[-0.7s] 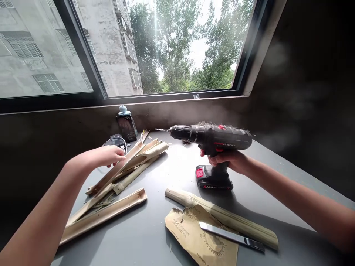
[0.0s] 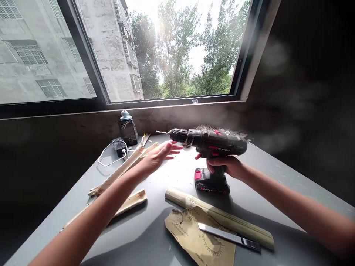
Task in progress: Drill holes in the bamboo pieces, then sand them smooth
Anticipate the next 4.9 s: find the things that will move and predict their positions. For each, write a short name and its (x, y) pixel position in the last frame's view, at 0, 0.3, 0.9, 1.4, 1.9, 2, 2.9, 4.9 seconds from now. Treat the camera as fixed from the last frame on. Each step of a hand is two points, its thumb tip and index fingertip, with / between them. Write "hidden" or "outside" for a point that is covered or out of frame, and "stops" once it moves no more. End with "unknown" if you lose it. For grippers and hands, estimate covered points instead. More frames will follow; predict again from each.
left hand: (170, 140)/(179, 145) (178, 132)/(186, 138) (178, 133)/(184, 139) (182, 136)/(183, 140) (181, 137)/(183, 141) (181, 137)/(183, 141) (181, 137)/(185, 146) (231, 151)/(218, 131)

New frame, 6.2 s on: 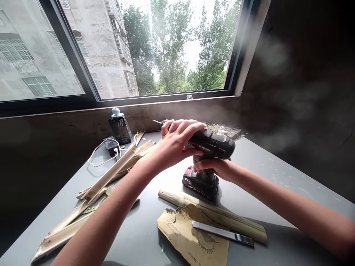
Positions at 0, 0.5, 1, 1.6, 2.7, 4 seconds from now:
black and red cordless drill: (203, 149) (203, 149) (204, 148) (203, 147) (202, 148) (181, 164)
flat split bamboo strip: (113, 170) (113, 170) (113, 170) (113, 170) (113, 170) (116, 156)
left hand: (201, 151)/(205, 128) (199, 151)/(204, 126) (194, 150)/(204, 126) (199, 149)/(204, 125) (201, 152)/(205, 126) (130, 153)/(128, 151)
right hand: (197, 166)/(198, 165) (197, 166)/(196, 164) (195, 161)/(194, 150) (200, 163)/(188, 150) (198, 165)/(198, 163) (179, 183)/(172, 177)

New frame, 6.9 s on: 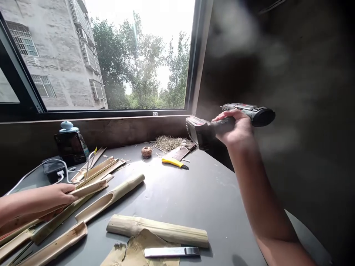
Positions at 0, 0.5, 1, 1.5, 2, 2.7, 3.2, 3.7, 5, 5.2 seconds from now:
black and red cordless drill: hidden (267, 106) (250, 110) (221, 116) (169, 141) (166, 143) (166, 145) (166, 145) (161, 150) (160, 151)
flat split bamboo strip: hidden hidden hidden (77, 195) (55, 206) stops

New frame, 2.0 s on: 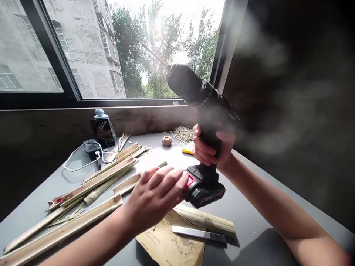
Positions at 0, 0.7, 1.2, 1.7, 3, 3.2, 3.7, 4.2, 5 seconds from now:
black and red cordless drill: (206, 126) (204, 128) (203, 130) (203, 130) (193, 136) (192, 137) (192, 138) (197, 137) (189, 142)
left hand: (182, 189)/(187, 175) (178, 191)/(183, 184) (179, 189)/(182, 179) (179, 191)/(184, 183) (171, 181)/(176, 173) (172, 183)/(176, 178) (173, 183)/(177, 175) (173, 184)/(180, 174) (152, 171)/(151, 167)
right hand: (218, 132)/(200, 134) (216, 138)/(196, 141) (213, 140)/(192, 141) (215, 139)/(193, 141) (195, 149)/(182, 140) (196, 150)/(182, 142) (196, 153)/(180, 144) (200, 152)/(185, 142) (186, 149)/(182, 145)

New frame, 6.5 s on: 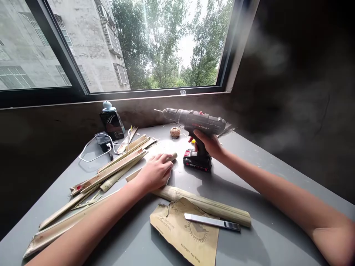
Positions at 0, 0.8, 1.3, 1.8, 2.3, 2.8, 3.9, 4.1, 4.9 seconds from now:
flat split bamboo strip: (115, 167) (115, 167) (115, 167) (115, 167) (115, 167) (112, 160) (108, 133) stops
left hand: (171, 170)/(171, 169) (170, 170)/(170, 170) (170, 170)/(170, 170) (166, 166)/(168, 158) (122, 167)/(115, 167) (134, 156)/(126, 153) (111, 133)/(116, 133) (110, 132)/(115, 131) (105, 135)/(106, 138)
right hand: (194, 131)/(191, 134) (192, 138)/(189, 138) (197, 144)/(190, 139) (197, 144)/(189, 138) (196, 144)/(186, 136) (196, 145)/(188, 139) (193, 151)/(186, 145) (194, 151)/(186, 145) (196, 150)/(188, 145)

